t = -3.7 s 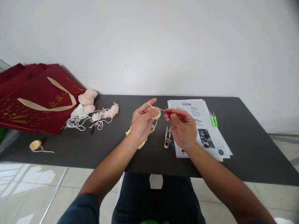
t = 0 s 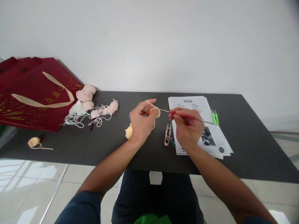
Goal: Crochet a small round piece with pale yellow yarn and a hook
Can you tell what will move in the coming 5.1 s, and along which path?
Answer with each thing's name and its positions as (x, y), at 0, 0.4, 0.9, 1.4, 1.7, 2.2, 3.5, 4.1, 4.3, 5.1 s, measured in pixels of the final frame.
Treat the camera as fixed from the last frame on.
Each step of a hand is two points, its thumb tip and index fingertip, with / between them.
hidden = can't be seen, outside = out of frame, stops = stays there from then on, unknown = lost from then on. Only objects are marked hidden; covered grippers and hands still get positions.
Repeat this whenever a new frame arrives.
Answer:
red-handled crochet hook: (183, 116) (179, 119) (178, 118) (173, 121) (175, 117) (182, 117) (178, 109) (172, 123) (178, 112) (185, 113)
right hand: (173, 114)/(177, 113) (170, 117)/(173, 116) (169, 116)/(171, 113) (164, 120)/(165, 116) (167, 116)/(169, 112) (172, 115)/(174, 115) (174, 108)/(175, 107) (164, 123)/(164, 117) (172, 111)/(173, 108) (176, 112)/(181, 111)

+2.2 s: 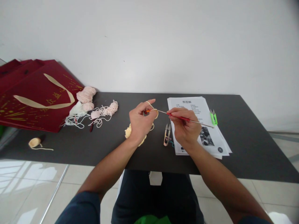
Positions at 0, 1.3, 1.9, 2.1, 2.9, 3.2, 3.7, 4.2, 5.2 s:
red-handled crochet hook: (180, 118) (176, 109) (170, 123) (176, 112) (183, 113) (183, 112) (177, 109) (174, 111) (184, 112)
small round pale yellow crochet piece: (155, 114) (157, 113) (156, 112) (156, 113) (150, 115) (149, 116) (158, 113) (159, 114) (156, 114)
left hand: (155, 110)/(156, 102) (160, 110)/(156, 97) (159, 107)/(157, 97) (160, 109)/(157, 99) (155, 113)/(158, 103) (153, 116)/(159, 108) (163, 113)/(163, 106) (163, 113)/(161, 100) (159, 111)/(157, 101)
right hand: (170, 116)/(172, 116) (172, 108)/(174, 107) (162, 123)/(163, 117) (170, 112)/(171, 109) (174, 113)/(179, 112) (175, 113)/(179, 112) (174, 109)/(175, 108) (170, 110)/(171, 109) (175, 110)/(179, 110)

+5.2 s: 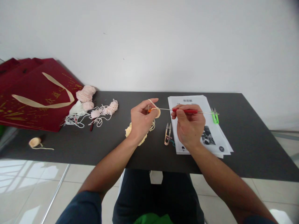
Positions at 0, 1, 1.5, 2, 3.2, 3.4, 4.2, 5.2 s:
red-handled crochet hook: (185, 111) (172, 122) (180, 111) (184, 114) (188, 108) (187, 108) (178, 108) (176, 115)
left hand: (160, 110)/(158, 100) (158, 105)/(155, 97) (161, 111)/(159, 98) (159, 110)/(159, 101) (161, 114)/(163, 106) (162, 115)/(164, 108) (157, 111)/(162, 107) (162, 107)/(158, 99)
right hand: (176, 109)/(180, 109) (164, 121)/(164, 116) (172, 111)/(174, 110) (174, 113)/(177, 112) (181, 107)/(185, 109) (181, 106)/(185, 108) (174, 105)/(174, 108) (169, 114)/(169, 108)

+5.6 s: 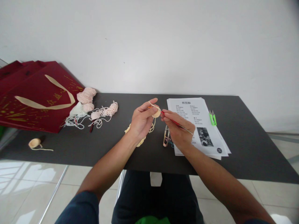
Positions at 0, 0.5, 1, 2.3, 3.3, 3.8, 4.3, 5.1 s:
red-handled crochet hook: (172, 121) (180, 110) (184, 112) (172, 112) (182, 113) (181, 115) (173, 124) (170, 121)
left hand: (160, 108)/(157, 100) (159, 112)/(158, 102) (156, 114)/(159, 107) (162, 113)/(161, 104) (158, 112)/(156, 101) (157, 111)/(156, 102) (153, 109)/(151, 102) (157, 108)/(154, 99)
right hand: (164, 118)/(165, 115) (175, 109)/(178, 108) (177, 111)/(180, 111) (170, 109)/(170, 110) (173, 112)/(178, 112) (173, 113)/(177, 113) (165, 123)/(165, 120) (161, 122)/(163, 117)

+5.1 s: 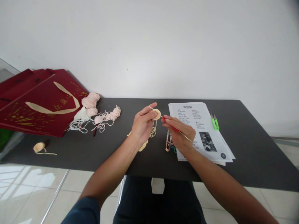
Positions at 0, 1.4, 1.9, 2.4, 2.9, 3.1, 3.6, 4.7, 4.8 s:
red-handled crochet hook: (172, 126) (176, 119) (179, 123) (185, 119) (183, 125) (185, 122) (182, 116) (178, 115) (177, 116)
small round pale yellow crochet piece: (156, 114) (155, 118) (157, 118) (157, 119) (154, 122) (153, 123) (156, 121) (159, 118) (160, 119)
left hand: (159, 113)/(156, 104) (159, 116)/(158, 104) (160, 115)/(158, 107) (160, 118)/(161, 111) (158, 121)/(161, 114) (157, 122)/(161, 116) (160, 120)/(161, 114) (164, 116)/(161, 108) (164, 116)/(161, 107)
right hand: (164, 126)/(165, 122) (170, 119)/(172, 116) (171, 121)/(171, 121) (176, 118)/(180, 117) (174, 124)/(177, 125) (175, 122)/(180, 122) (176, 115)/(180, 116) (174, 113)/(175, 112) (173, 114)/(174, 113)

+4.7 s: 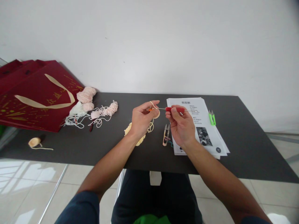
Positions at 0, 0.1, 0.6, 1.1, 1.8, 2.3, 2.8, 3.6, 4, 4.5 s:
red-handled crochet hook: (176, 110) (175, 110) (170, 122) (178, 110) (181, 113) (180, 112) (174, 110) (172, 104) (181, 97) (189, 94)
small round pale yellow crochet piece: (156, 113) (157, 114) (156, 111) (156, 113) (150, 115) (148, 117) (158, 112) (154, 112) (154, 114) (156, 119)
left hand: (161, 110)/(159, 102) (162, 111)/(159, 102) (158, 107)/(155, 99) (162, 111)/(159, 101) (154, 115)/(159, 107) (152, 115)/(157, 112) (163, 113)/(162, 108) (161, 106)/(160, 109) (165, 104)/(163, 108) (170, 107)/(167, 109)
right hand: (172, 108)/(173, 107) (171, 108)/(172, 107) (163, 121)/(162, 116) (173, 110)/(176, 108) (173, 114)/(178, 113) (175, 112)/(178, 111) (171, 109)/(172, 109) (164, 114)/(165, 107) (152, 136)/(152, 134) (152, 133)/(150, 122)

